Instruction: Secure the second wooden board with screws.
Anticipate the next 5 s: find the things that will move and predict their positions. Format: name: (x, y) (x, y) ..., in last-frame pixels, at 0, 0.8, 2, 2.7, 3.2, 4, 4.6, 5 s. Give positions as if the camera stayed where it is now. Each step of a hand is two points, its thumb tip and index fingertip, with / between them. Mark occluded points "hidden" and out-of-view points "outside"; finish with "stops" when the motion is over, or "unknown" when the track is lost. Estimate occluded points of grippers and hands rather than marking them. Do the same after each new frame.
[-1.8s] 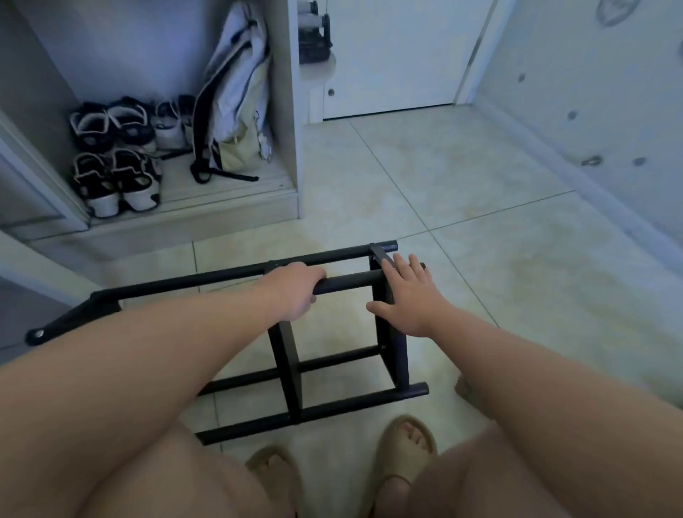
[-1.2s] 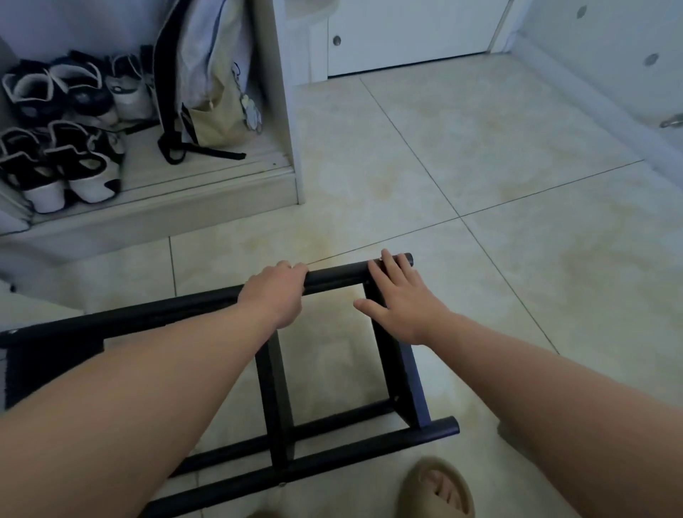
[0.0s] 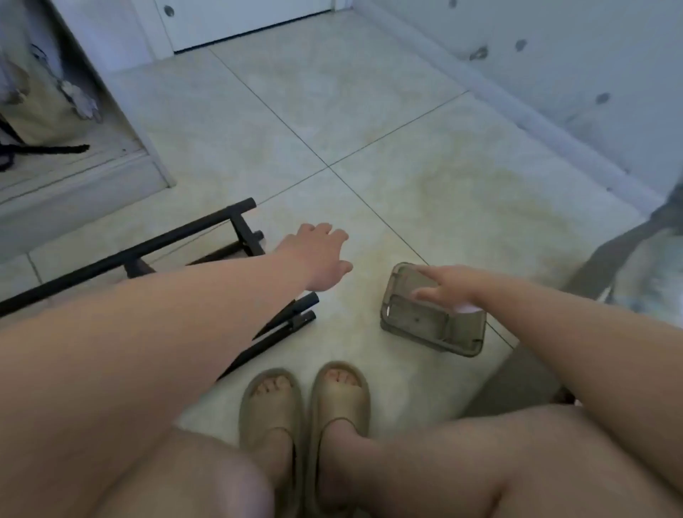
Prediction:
black shelf rack: (149, 280) (149, 280) (149, 280) (154, 310) stops
silver screw: hidden hidden (344, 282) (294, 304) (299, 313) stops
left hand: (350, 261)/(345, 230) (393, 295)/(385, 302) (279, 271)/(273, 274) (280, 279)/(286, 297) (287, 294)/(288, 311) stops
right hand: (412, 291)/(416, 263) (442, 339)/(438, 333) (345, 279)/(342, 279) (304, 308)/(298, 306) (310, 320)/(306, 316) (300, 320)/(296, 316) stops

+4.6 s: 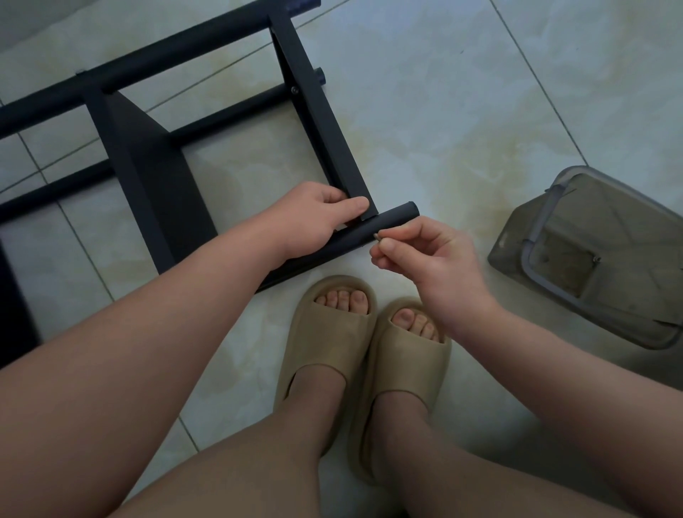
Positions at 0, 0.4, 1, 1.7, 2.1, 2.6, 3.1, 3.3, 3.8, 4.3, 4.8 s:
black shelf rack: (158, 192) (158, 191) (158, 194) (154, 148) (154, 148) (154, 148) (154, 148) (154, 148) (154, 148) (154, 148) (158, 183)
left hand: (366, 197)/(360, 223) (365, 198)/(359, 223) (366, 199)/(360, 223) (430, 142)/(416, 141) (540, 261)/(513, 227) (542, 239)/(535, 238) (546, 218)/(515, 217) (535, 183)/(512, 198) outside/(602, 87) (277, 169)/(308, 161) (342, 211)/(369, 204)
right hand: (384, 246)/(382, 243) (381, 251)/(380, 244) (377, 242)/(386, 243) (477, 242)/(485, 194) (634, 254)/(629, 224) (619, 259)/(602, 258) (595, 255)/(592, 243) (613, 224)/(605, 210) (602, 98)/(574, 35) (360, 193)/(357, 152) (365, 250)/(395, 232)

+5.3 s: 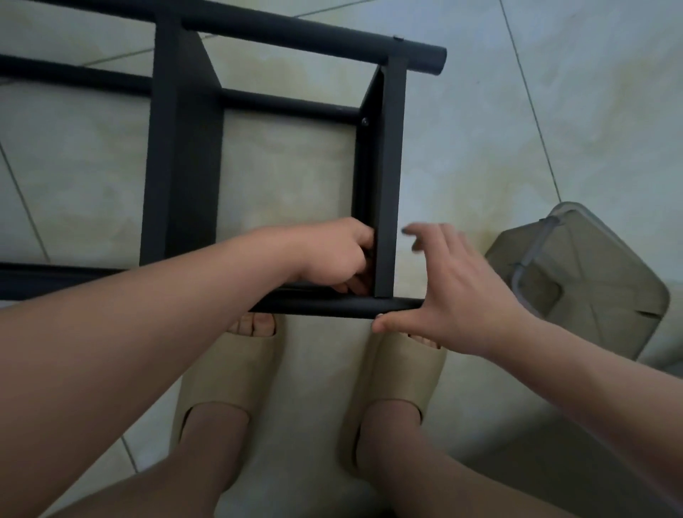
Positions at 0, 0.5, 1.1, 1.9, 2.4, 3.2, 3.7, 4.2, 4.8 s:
black shelf rack: (184, 160) (180, 156) (182, 146) (178, 145) (174, 147) stops
silver screw: (379, 317) (370, 320) (369, 320) (366, 318) (363, 318) stops
left hand: (356, 265)/(390, 276) (359, 274)/(370, 274) (343, 247)/(360, 240) (354, 287)/(362, 282) (351, 284)/(359, 289) (355, 281)/(361, 288) (356, 282)/(360, 290) (352, 285)/(355, 290) (345, 289)/(354, 292)
right hand: (368, 326)/(397, 238) (356, 324)/(379, 185) (352, 318)/(371, 183) (351, 318)/(370, 182) (347, 317)/(366, 181) stops

